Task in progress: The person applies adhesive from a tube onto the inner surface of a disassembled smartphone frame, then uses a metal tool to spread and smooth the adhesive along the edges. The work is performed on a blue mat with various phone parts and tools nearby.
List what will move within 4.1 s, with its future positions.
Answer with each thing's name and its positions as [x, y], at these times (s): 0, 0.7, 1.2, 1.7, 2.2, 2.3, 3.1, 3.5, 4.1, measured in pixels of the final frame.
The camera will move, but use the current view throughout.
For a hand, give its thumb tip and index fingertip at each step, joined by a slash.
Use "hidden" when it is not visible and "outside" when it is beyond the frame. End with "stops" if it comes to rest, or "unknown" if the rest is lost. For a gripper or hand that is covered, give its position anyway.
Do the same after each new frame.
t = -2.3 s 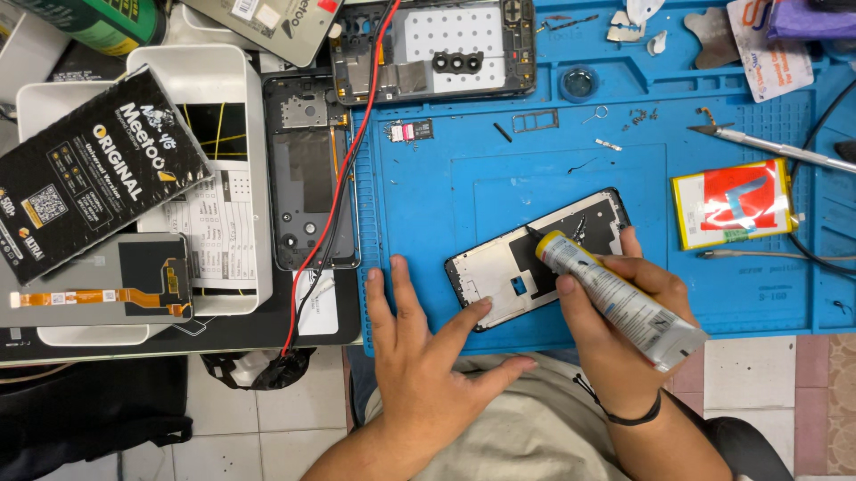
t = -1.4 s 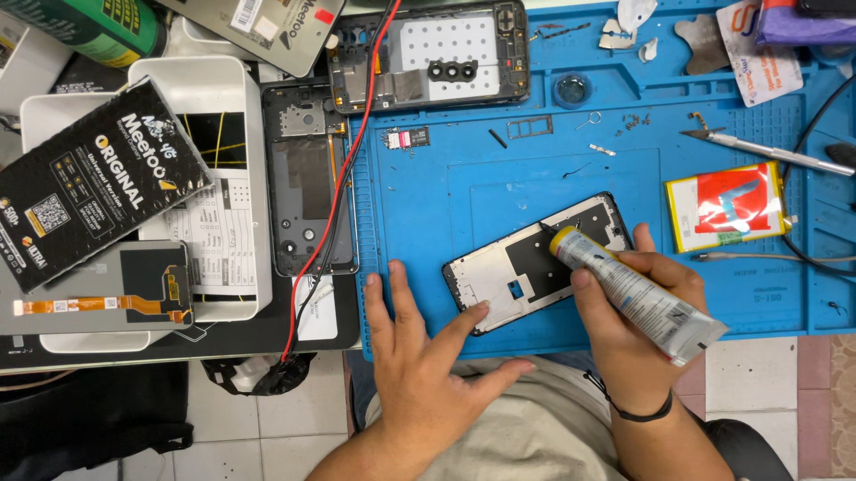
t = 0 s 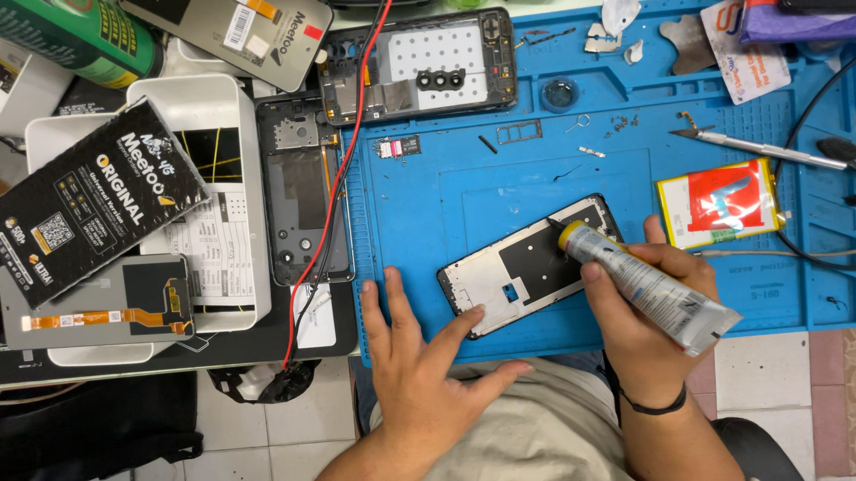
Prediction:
adhesive tube with yellow collar: [646, 286] [656, 281] [673, 273] [686, 269] [725, 266] [728, 260] [568, 323] [589, 316] [508, 407]
right hand: [591, 263]/[631, 257] [605, 254]/[651, 251] [620, 248]/[671, 241] [631, 242]/[683, 242] [668, 244]/[724, 237] [688, 257]/[728, 233] [526, 309]/[566, 290] [552, 302]/[601, 290] [535, 406]/[529, 402]

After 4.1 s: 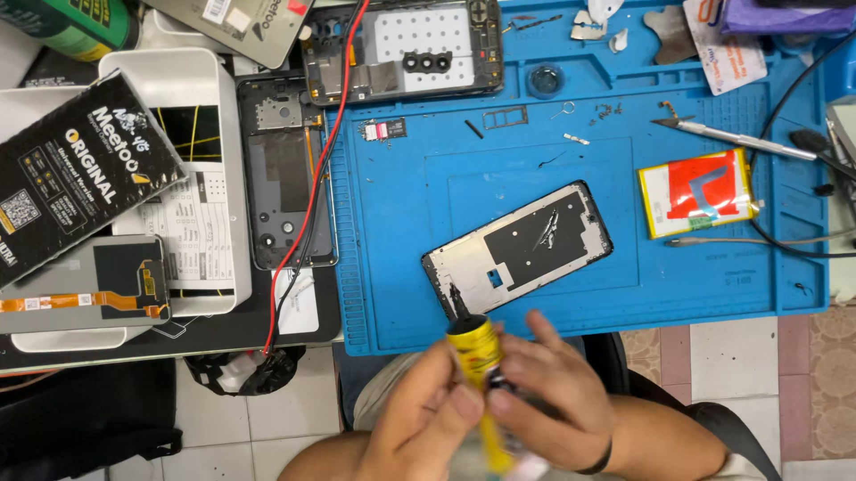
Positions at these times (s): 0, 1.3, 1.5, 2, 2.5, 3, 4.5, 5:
adhesive tube with yellow collar: [491, 394] [338, 345] [367, 346] [368, 384] [284, 405] [318, 349] [357, 355] [358, 351]
small white tube cap: hidden hidden hidden hidden hidden [316, 281] [375, 308] [496, 282]
left hand: [465, 391]/[478, 330] [383, 375]/[371, 325] [420, 375]/[397, 341] [420, 405]/[399, 366] [246, 437]/[290, 356] [327, 367]/[326, 301] [399, 370]/[374, 300] [406, 366]/[374, 297]
right hand: [517, 393]/[512, 388] [676, 146]/[684, 126] [650, 182]/[654, 157] [581, 258]/[578, 235] [296, 298]/[287, 290] [325, 297]/[311, 282] [376, 317]/[363, 318] [404, 345]/[368, 336]

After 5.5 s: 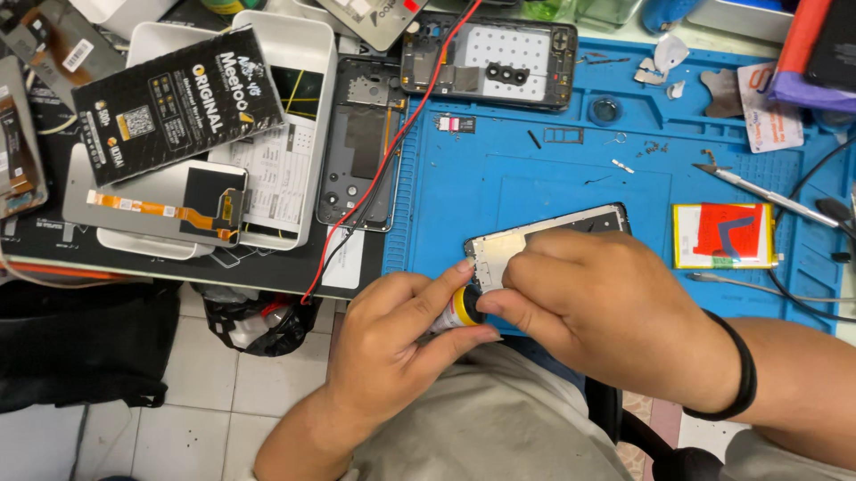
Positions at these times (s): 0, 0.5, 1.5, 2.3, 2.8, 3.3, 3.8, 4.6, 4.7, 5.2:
adhesive tube with yellow collar: [445, 314] [613, 259] hidden hidden hidden hidden hidden hidden hidden hidden
small white tube cap: [654, 270] [730, 274] hidden hidden hidden hidden hidden hidden hidden hidden
silver craft knife: [768, 195] [768, 195] [768, 195] [753, 227] [671, 249] [719, 292] [778, 318] [784, 324] [744, 326] [698, 323]
silver and black phone frame: [551, 250] [551, 250] [551, 250] [551, 250] [549, 262] [538, 268] stops
left hand: [489, 345]/[469, 266] [450, 285]/[450, 249] [447, 307]/[425, 258] [454, 330]/[439, 254] [454, 326]/[446, 245] [487, 339]/[464, 258] [562, 368]/[562, 287] [586, 408]/[608, 338] [603, 385]/[621, 323] [625, 370]/[602, 277]
right hand: [489, 310]/[536, 303] [755, 274]/[731, 302] [788, 63]/[783, 74] [751, 234]/[744, 216] [673, 254]/[654, 254] [714, 301]/[721, 274] [748, 323]/[754, 294] [708, 290]/[725, 287] [683, 289]/[704, 284] [642, 278]/[662, 281]

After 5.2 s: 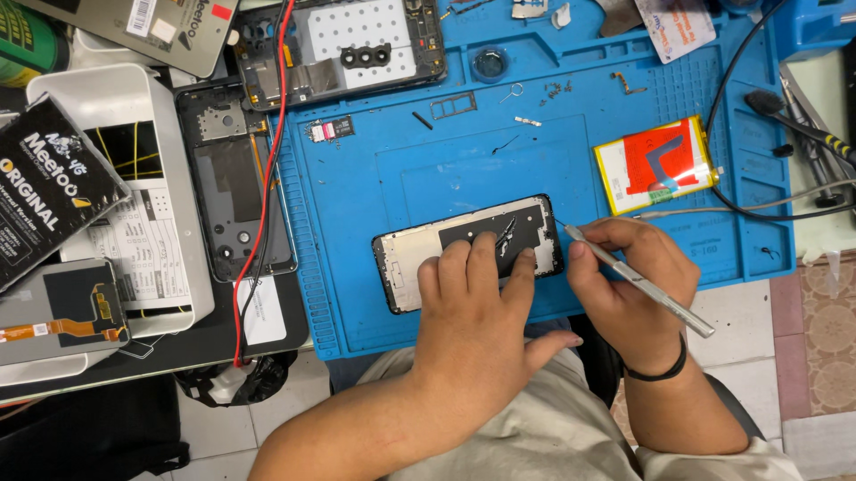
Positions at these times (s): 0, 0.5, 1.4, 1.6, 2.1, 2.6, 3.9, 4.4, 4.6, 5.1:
silver craft knife: [635, 278] [633, 279] [647, 146] [620, 149] [556, 153] [497, 181] [355, 157] [347, 177] [347, 177] [338, 205]
left hand: [573, 346]/[527, 253] [572, 346]/[529, 256] [580, 344]/[523, 255] [580, 343]/[523, 254] [572, 343]/[516, 255] [568, 340]/[511, 252] [559, 339]/[500, 250] stops
right hand: [574, 236]/[594, 236] [577, 235]/[598, 237] [578, 184]/[576, 167] [555, 194]/[546, 176] [504, 196]/[491, 180] [450, 216]/[437, 203] [366, 235]/[359, 222] [363, 248]/[356, 239] [361, 248]/[354, 240] [364, 266]/[349, 257]

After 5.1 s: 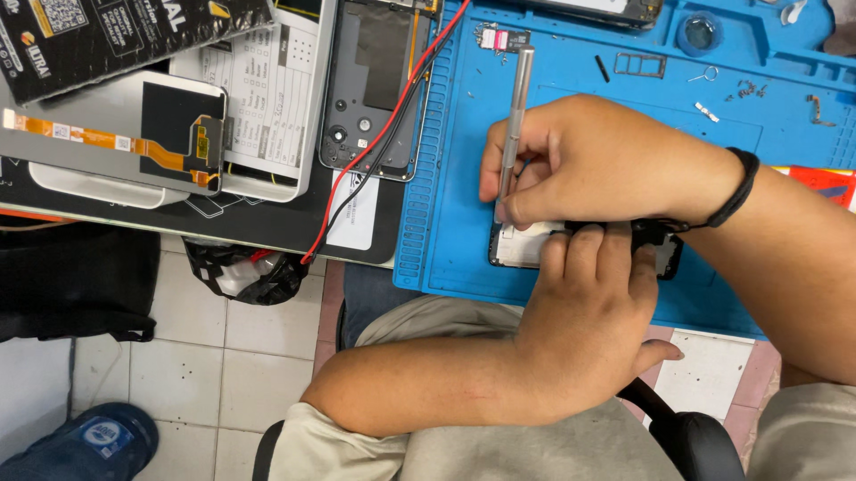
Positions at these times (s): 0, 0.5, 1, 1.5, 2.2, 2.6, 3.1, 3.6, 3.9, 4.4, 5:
silver craft knife: [512, 140] [531, 135] [529, 158] [558, 151] [565, 173] [571, 169] [591, 137] outside outside outside outside
left hand: [672, 362]/[645, 250] [669, 362]/[641, 255] [671, 362]/[643, 256] [671, 362]/[641, 253] [669, 361]/[638, 259] [668, 359]/[638, 255] [668, 361]/[644, 255] [620, 455]/[629, 367] [518, 272]/[502, 229] [510, 250]/[493, 217] [548, 234]/[519, 183]
right hand: [511, 217]/[494, 201] [517, 219]/[499, 203] [514, 230]/[499, 217] [523, 224]/[508, 208] [531, 236]/[513, 228] [530, 233]/[514, 222] [536, 209]/[532, 190] [772, 281]/[780, 260] outside [853, 403]/outside [839, 423]/[854, 423]

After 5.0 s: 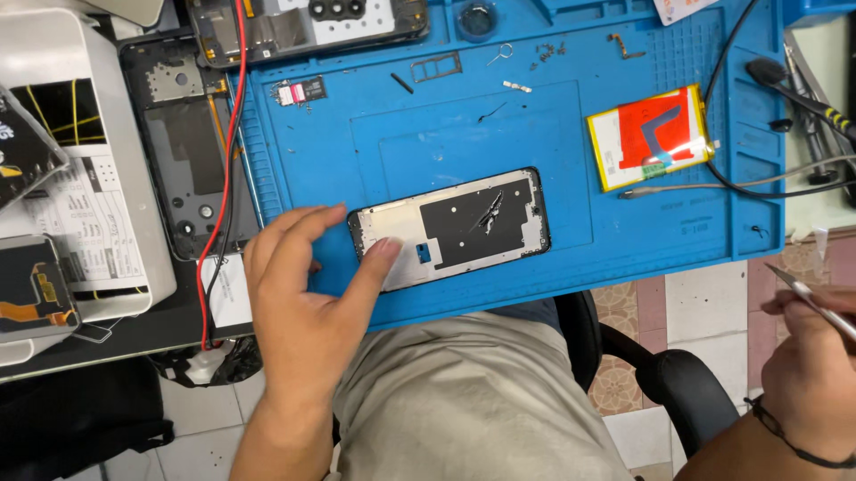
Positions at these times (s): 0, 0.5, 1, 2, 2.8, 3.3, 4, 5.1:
silver craft knife: [827, 310] [618, 129] [575, 132] [634, 262] [647, 190] [649, 134] [675, 161] [666, 181]
left hand: [391, 251]/[340, 215] [474, 218]/[454, 102] [473, 225]/[441, 113] [472, 223]/[440, 127] [477, 225]/[443, 131] [473, 223]/[442, 126] [471, 224]/[439, 129] [474, 224]/[439, 136]
right hand: [774, 318]/[786, 314] [563, 203]/[567, 191] [545, 210]/[553, 197] [568, 213]/[593, 211] [560, 182]/[585, 176] [554, 156]/[570, 147] [629, 168]/[634, 158] [579, 200]/[600, 191]

